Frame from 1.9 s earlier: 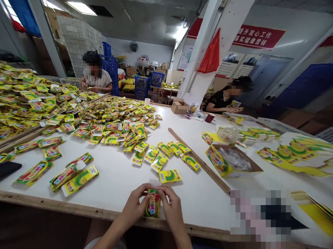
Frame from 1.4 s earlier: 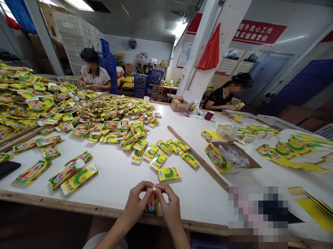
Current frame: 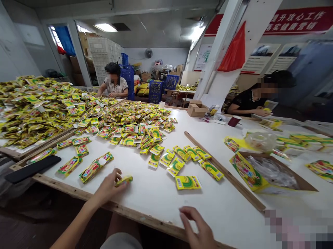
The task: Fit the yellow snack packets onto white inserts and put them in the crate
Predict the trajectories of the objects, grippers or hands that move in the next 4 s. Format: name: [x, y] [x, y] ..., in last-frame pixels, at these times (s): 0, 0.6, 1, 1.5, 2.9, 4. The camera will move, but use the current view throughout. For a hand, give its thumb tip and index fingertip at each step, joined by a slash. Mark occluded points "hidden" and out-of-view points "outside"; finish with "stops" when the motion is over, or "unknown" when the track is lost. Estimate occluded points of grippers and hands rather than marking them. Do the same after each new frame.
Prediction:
yellow snack packet: [124, 181] [155, 201] [158, 202] [160, 203] hidden hidden
yellow snack packet: [89, 172] [89, 172] [89, 172] [89, 172] [127, 178] [161, 206]
left hand: [126, 183]/[124, 176] [153, 192]/[149, 180] [157, 192]/[158, 190] [158, 191]/[158, 191] [134, 179]/[124, 166] [159, 192]/[162, 191]
right hand: [180, 213]/[178, 210] [159, 197]/[161, 187] [163, 193]/[162, 192] [164, 193]/[161, 191] [177, 209]/[176, 206] [164, 193]/[162, 191]

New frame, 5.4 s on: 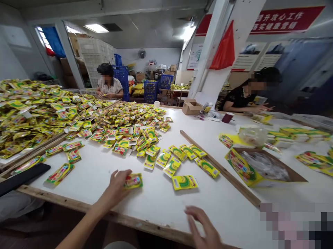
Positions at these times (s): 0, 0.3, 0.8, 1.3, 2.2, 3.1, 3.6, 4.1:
yellow snack packet: [133, 181] [153, 189] [157, 207] [158, 209] [158, 207] [156, 206] [168, 210] hidden
left hand: [127, 186]/[132, 173] [144, 188]/[152, 177] [156, 200]/[158, 195] [156, 195]/[158, 194] [156, 195]/[157, 195] [156, 198]/[157, 194] [157, 203]/[156, 188] [184, 197]/[186, 179]
right hand: [189, 218]/[185, 213] [158, 192]/[159, 181] [162, 194]/[158, 196] [160, 197]/[158, 194] [161, 193]/[159, 194] [160, 190]/[162, 196] [175, 200]/[171, 200] outside/[203, 245]

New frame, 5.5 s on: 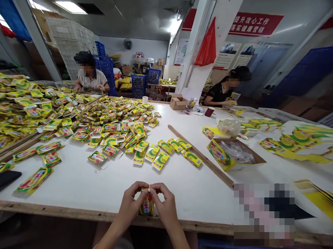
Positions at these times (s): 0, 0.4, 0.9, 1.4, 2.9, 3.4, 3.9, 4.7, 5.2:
yellow snack packet: [98, 158] [98, 158] [96, 157] [118, 176] [146, 203] [171, 212] hidden hidden hidden
yellow snack packet: [139, 158] [139, 158] [139, 158] [139, 158] [139, 158] [139, 158] [143, 165] [154, 201] [155, 201]
left hand: [148, 189]/[149, 187] [147, 190]/[148, 189] [110, 163]/[109, 157] [119, 183]/[117, 174] [147, 188]/[148, 189] [142, 183]/[145, 178] [142, 166]/[145, 168] [151, 194]/[153, 190] [154, 190]/[154, 181]

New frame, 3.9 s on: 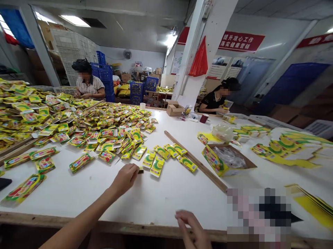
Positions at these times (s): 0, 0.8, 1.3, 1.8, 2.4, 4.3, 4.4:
yellow snack packet: [138, 169] [149, 205] [149, 206] [150, 207] [149, 207] hidden hidden
left hand: [137, 170]/[141, 173] [146, 199]/[147, 194] [149, 194]/[149, 186] [150, 195]/[151, 193] [150, 190]/[151, 192] [146, 160]/[148, 162] [143, 162]/[146, 163]

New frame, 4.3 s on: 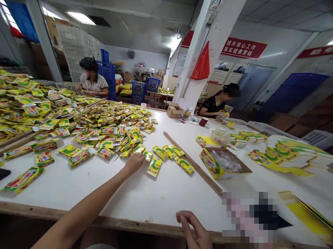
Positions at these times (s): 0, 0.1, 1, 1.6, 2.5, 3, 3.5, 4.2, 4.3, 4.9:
yellow snack packet: [147, 155] [141, 163] [129, 201] [130, 203] hidden hidden hidden hidden hidden hidden
yellow snack packet: [106, 154] [106, 154] [106, 154] [106, 154] [109, 153] [125, 181] [136, 202] [132, 203] [132, 202] [188, 233]
left hand: [144, 160]/[146, 162] [141, 161]/[143, 163] [131, 190]/[132, 185] [134, 186]/[133, 189] [111, 161]/[116, 151] [128, 188]/[126, 172] [136, 198]/[136, 187] [135, 189]/[135, 189] [135, 188]/[135, 189] [143, 187]/[147, 186]
right hand: [182, 217]/[178, 219] [173, 207]/[171, 205] [139, 188]/[138, 185] [137, 186]/[134, 191] unknown

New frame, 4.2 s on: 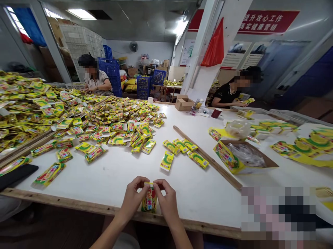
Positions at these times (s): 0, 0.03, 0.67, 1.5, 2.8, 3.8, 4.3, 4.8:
yellow snack packet: [149, 198] [149, 197] [210, 230] hidden hidden hidden hidden hidden
yellow snack packet: [167, 161] [167, 161] [167, 161] [165, 200] [168, 202] hidden hidden hidden
yellow snack packet: [171, 147] [171, 147] [171, 147] [171, 147] [171, 147] [163, 166] [163, 204] [163, 210]
left hand: [150, 184]/[150, 183] [150, 183]/[150, 183] [158, 182]/[161, 181] [163, 192]/[164, 189] [165, 194]/[167, 190] [150, 175]/[155, 179] [170, 195]/[168, 192] [168, 197]/[167, 195]
right hand: [154, 183]/[153, 185] [154, 182]/[153, 185] [209, 218]/[206, 214] [171, 195]/[169, 188] [178, 195]/[174, 196] [174, 159]/[170, 158] [176, 187]/[168, 186] [177, 194]/[166, 194]

